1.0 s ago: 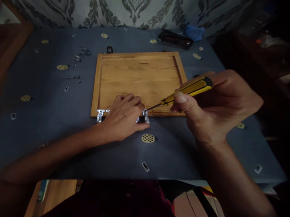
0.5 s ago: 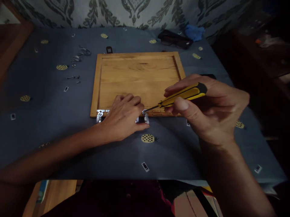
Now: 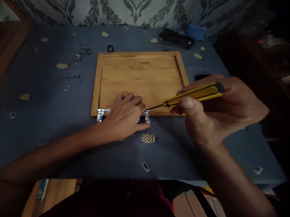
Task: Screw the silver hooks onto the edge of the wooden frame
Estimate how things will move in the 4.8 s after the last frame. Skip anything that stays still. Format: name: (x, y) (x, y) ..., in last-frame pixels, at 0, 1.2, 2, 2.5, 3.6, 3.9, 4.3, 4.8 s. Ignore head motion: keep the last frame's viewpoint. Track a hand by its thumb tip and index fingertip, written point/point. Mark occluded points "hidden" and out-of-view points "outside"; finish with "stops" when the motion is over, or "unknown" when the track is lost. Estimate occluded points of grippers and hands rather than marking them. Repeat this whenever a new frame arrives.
yellow and black screwdriver: (186, 97) (180, 97) (201, 92) (182, 97) (192, 92) (184, 95) (178, 96) (180, 99)
right hand: (176, 95)/(183, 102) (170, 98)/(179, 85) (190, 86)/(191, 92) (165, 99)/(183, 96) (180, 89)/(184, 97) (168, 95)/(184, 96) (161, 103)/(179, 93) (163, 102)/(179, 99)

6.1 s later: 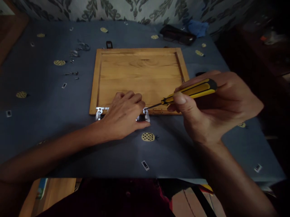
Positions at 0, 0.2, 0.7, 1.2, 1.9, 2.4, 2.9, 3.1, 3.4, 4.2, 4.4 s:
right hand: (167, 94)/(178, 97) (166, 98)/(179, 86) (166, 98)/(175, 92) (164, 100)/(175, 94) (163, 99)/(177, 97) (167, 99)/(173, 88) (171, 96)/(171, 100) (171, 96)/(174, 104) (167, 100)/(178, 92) (168, 99)/(172, 87) (167, 99)/(175, 92)

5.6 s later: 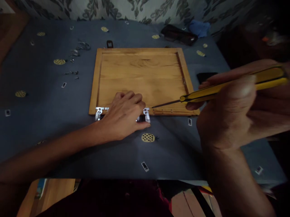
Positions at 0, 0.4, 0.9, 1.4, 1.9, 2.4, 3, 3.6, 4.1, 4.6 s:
yellow and black screwdriver: (219, 91) (193, 96) (187, 97) (184, 97) (185, 97) (187, 97) (189, 96) (185, 97) (186, 97) (197, 91)
right hand: (223, 81)/(206, 82) (191, 89)/(184, 95) (181, 91)/(177, 92) (169, 99)/(175, 105) (173, 97)/(175, 109) unknown

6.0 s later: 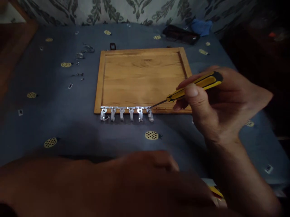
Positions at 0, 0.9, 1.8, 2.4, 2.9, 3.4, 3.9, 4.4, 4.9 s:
small dark screw: (74, 75) (74, 75) (74, 75) (74, 75) (74, 75) (72, 76) (71, 77) (68, 74) (137, 92)
right hand: (178, 89)/(177, 91) (176, 90)/(180, 93) (181, 84)/(182, 94) (179, 86)/(177, 92) (181, 88)/(178, 88) (181, 87)/(177, 89) (179, 86)/(182, 95) (182, 85)/(181, 92) (181, 86)/(181, 102)

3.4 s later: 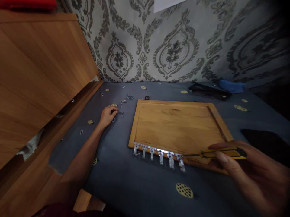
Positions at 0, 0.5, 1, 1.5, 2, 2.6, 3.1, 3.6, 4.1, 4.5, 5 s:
yellow and black screwdriver: (215, 154) (215, 155) (218, 156) (221, 155) (224, 156) (229, 157) (228, 157) (226, 157) (225, 158) (224, 158) (237, 162)
small dark screw: (116, 113) (115, 113) (116, 112) (169, 140) hidden hidden hidden hidden hidden hidden hidden
left hand: (119, 111)/(117, 108) (115, 114)/(115, 114) (118, 111)/(114, 113) (174, 147)/(172, 149) (178, 155)/(178, 159) (181, 156)/(180, 157) (187, 151)/(179, 155) (188, 178)/(175, 154) (184, 173)/(174, 155) stops
right hand: (212, 152)/(209, 149) (210, 151)/(214, 159) (212, 151)/(213, 156) (212, 151)/(215, 165) (215, 157)/(211, 149) (212, 151)/(224, 159) (213, 154)/(219, 162) (212, 153)/(216, 158) (210, 156)/(215, 159) (209, 157)/(215, 160) (230, 154)/(226, 160)

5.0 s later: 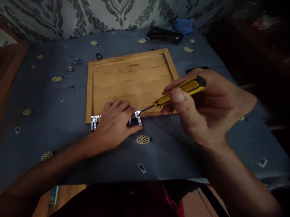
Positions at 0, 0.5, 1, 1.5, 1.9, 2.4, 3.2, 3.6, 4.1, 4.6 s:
yellow and black screwdriver: (173, 96) (167, 100) (165, 101) (172, 98) (167, 100) (162, 100) (147, 97) (143, 102) (143, 104) (138, 106)
right hand: (167, 90)/(165, 98) (155, 96)/(163, 103) (153, 99)/(156, 102) (164, 95)/(160, 103) (157, 97)/(157, 98) (154, 100)/(153, 96) (146, 96)/(146, 79) (148, 100)/(142, 79) (146, 100)/(146, 84) (143, 103)/(146, 88)

